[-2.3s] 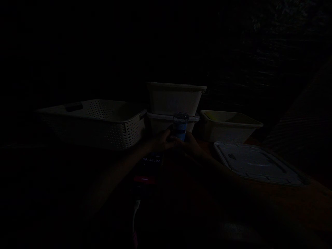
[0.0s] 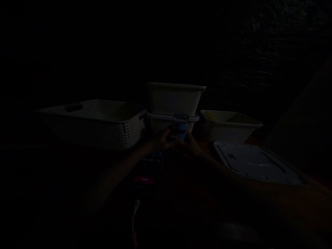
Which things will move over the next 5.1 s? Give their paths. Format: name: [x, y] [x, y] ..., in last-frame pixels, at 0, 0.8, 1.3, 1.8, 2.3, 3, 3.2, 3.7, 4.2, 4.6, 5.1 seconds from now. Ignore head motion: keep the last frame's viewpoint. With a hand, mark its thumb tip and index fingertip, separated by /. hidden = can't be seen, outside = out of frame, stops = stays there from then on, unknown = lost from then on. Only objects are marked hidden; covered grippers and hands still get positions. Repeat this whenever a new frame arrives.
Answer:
left hand: [179, 142]/[175, 137] [180, 144]/[175, 137] [180, 143]/[174, 138] [180, 143]/[174, 138] [179, 143]/[175, 138] [180, 143]/[174, 138] [180, 143]/[175, 138] [180, 143]/[174, 138] [180, 143]/[176, 137] [177, 133]/[174, 137] [178, 132]/[178, 125]
right hand: [172, 138]/[171, 132] [171, 137]/[170, 133] [172, 139]/[172, 132] [172, 139]/[172, 134] [172, 139]/[172, 134] [172, 139]/[172, 133] [172, 139]/[171, 133] [172, 139]/[172, 133] [172, 139]/[172, 135] [171, 145]/[171, 130] unknown

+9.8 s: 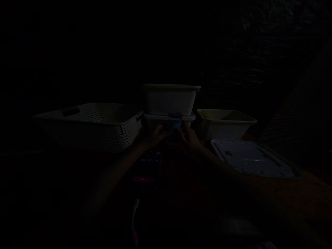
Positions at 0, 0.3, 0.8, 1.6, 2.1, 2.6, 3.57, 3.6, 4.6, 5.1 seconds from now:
left hand: [172, 130]/[172, 128] [172, 131]/[172, 127] [173, 137]/[173, 128] [174, 138]/[173, 127] [172, 137]/[172, 126] [174, 137]/[172, 126] [173, 149]/[173, 126] [173, 149]/[173, 126] [173, 148]/[173, 126] [172, 145]/[172, 124]

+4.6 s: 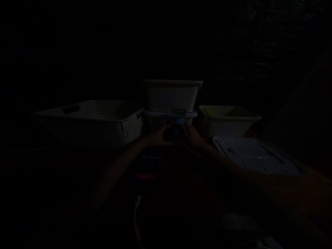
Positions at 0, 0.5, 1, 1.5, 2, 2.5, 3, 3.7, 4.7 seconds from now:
right hand: [180, 125]/[176, 122] [179, 126]/[176, 122] [179, 126]/[176, 122] [176, 130]/[174, 123] stops

